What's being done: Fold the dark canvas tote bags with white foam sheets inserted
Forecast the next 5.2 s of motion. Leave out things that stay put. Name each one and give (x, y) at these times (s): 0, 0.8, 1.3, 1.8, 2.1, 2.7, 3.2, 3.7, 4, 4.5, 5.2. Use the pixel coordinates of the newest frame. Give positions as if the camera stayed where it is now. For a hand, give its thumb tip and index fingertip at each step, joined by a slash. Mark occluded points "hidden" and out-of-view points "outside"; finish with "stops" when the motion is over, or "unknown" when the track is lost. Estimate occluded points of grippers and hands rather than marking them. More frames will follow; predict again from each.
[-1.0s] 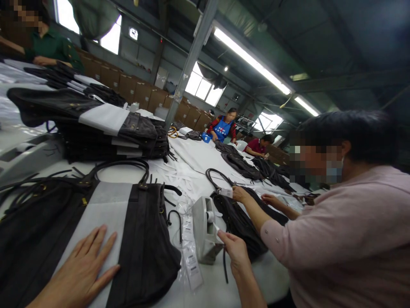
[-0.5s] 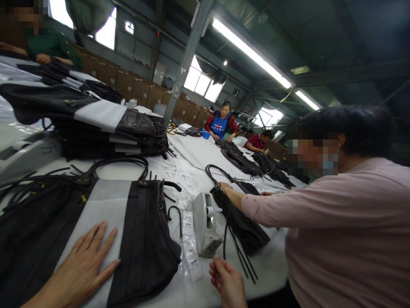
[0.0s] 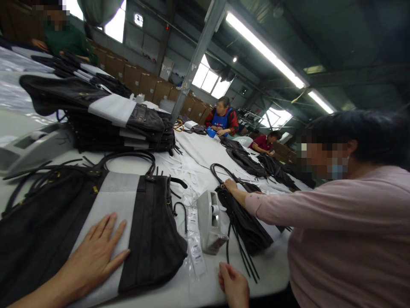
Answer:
piece of clear tape: (219, 263) (140, 204) (106, 184) (124, 181) (124, 179) (115, 185) stops
piece of clear tape: hidden hidden hidden hidden hidden (225, 222) (223, 223) (220, 247) (218, 252) (173, 229) (121, 183)
left hand: (128, 247)/(126, 221) (130, 242)/(128, 213) (131, 241)/(129, 212) (131, 241)/(130, 211) (132, 240)/(130, 212) (129, 245)/(128, 220) (128, 247)/(128, 220) unknown
right hand: (220, 257)/(219, 265) (144, 195)/(139, 203) (114, 185)/(108, 185) (114, 163)/(121, 160) (101, 198)/(108, 174) (228, 214)/(226, 224) (224, 221)/(224, 227) (219, 246)/(218, 252) (216, 248)/(216, 256) (175, 226)/(175, 232) (126, 178)/(131, 183)

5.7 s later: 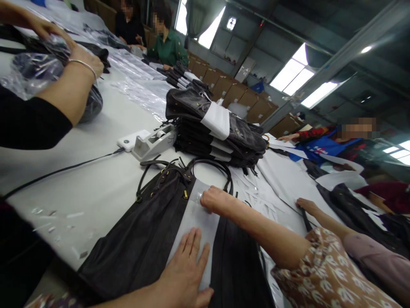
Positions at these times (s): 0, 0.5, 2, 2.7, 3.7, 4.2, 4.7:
dark tote bag with white foam band: (186, 248) (186, 248) (188, 250) (195, 244) (206, 212) (226, 214) (227, 218)
piece of clear tape: (201, 199) (209, 198) hidden hidden hidden hidden hidden
left hand: (215, 294)/(210, 244) (215, 295)/(210, 245) (157, 211)/(159, 184) (144, 211)/(143, 195) (240, 171)/(231, 170) (268, 152)/(247, 154) (273, 153)/(249, 154)
right hand: (209, 208)/(206, 207) (209, 181)/(214, 178) (242, 266)/(249, 254) (271, 303)/(277, 284) (260, 196)/(256, 194) (255, 200)/(249, 198) (253, 200)/(248, 198)

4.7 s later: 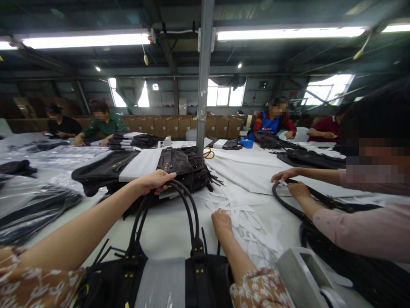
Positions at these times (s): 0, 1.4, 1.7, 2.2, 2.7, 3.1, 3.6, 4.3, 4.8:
dark tote bag with white foam band: (160, 281) (150, 297) (148, 306) outside outside outside outside outside outside
small white tie strip: (221, 210) (171, 208) (181, 197) (181, 187) (186, 189) (186, 187) (188, 191) (177, 177) (172, 200)
left hand: (180, 173)/(169, 183) (179, 181)/(170, 192) (179, 184)/(171, 192) (180, 178)/(178, 181) (184, 186)/(183, 190) (184, 184)/(181, 182) (178, 179)/(178, 180) (163, 165)/(166, 162) (148, 244)/(154, 230)
right hand: (220, 217)/(216, 217) (165, 212)/(172, 209) (175, 210)/(179, 199) (177, 185)/(181, 194) (179, 185)/(183, 196) (178, 188)/(178, 196) (179, 194)/(175, 195) (179, 202)/(168, 189) (184, 220)/(185, 214)

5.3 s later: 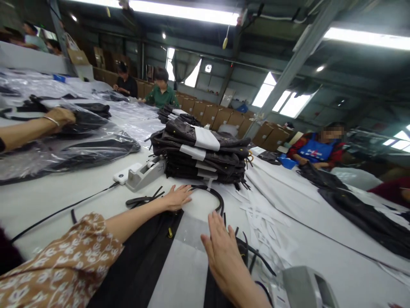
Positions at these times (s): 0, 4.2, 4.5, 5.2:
dark tote bag with white foam band: (179, 261) (177, 295) (174, 296) (164, 295)
left hand: (192, 204)/(193, 194) outside/(93, 266) (89, 297)/(97, 268) (137, 285)/(151, 250)
right hand: (204, 234)/(207, 216) outside outside (228, 295)/(232, 267)

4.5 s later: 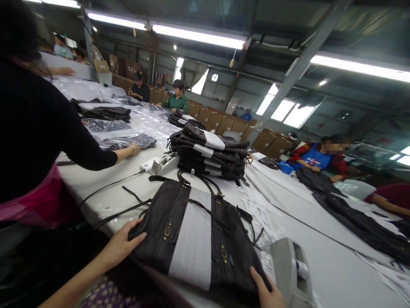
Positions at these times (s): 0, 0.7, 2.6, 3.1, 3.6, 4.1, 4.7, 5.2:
dark tote bag with white foam band: (194, 238) (189, 234) (183, 238) (185, 238) (189, 236) (198, 232) (199, 226) (199, 225)
left hand: (145, 229)/(143, 219) (177, 220)/(181, 206) (169, 189)/(169, 186) (166, 191)/(164, 187) (173, 187)/(172, 182) (241, 229)/(235, 227) (232, 215)/(226, 218) (234, 219)/(230, 221)
right hand: (253, 264)/(256, 266) (230, 240)/(233, 227) unknown

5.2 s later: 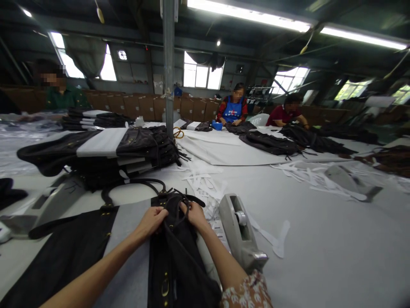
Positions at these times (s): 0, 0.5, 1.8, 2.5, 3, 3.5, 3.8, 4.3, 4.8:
dark tote bag with white foam band: (122, 257) (122, 257) (125, 258) (123, 274) (120, 255) (41, 278) (36, 268) (27, 287) outside
left hand: (168, 212)/(165, 217) (172, 206)/(168, 215) (177, 207)/(176, 198) (193, 219)/(183, 201) (154, 217)/(158, 197) outside outside outside outside
right hand: (182, 202)/(184, 208) (188, 209)/(189, 218) unknown

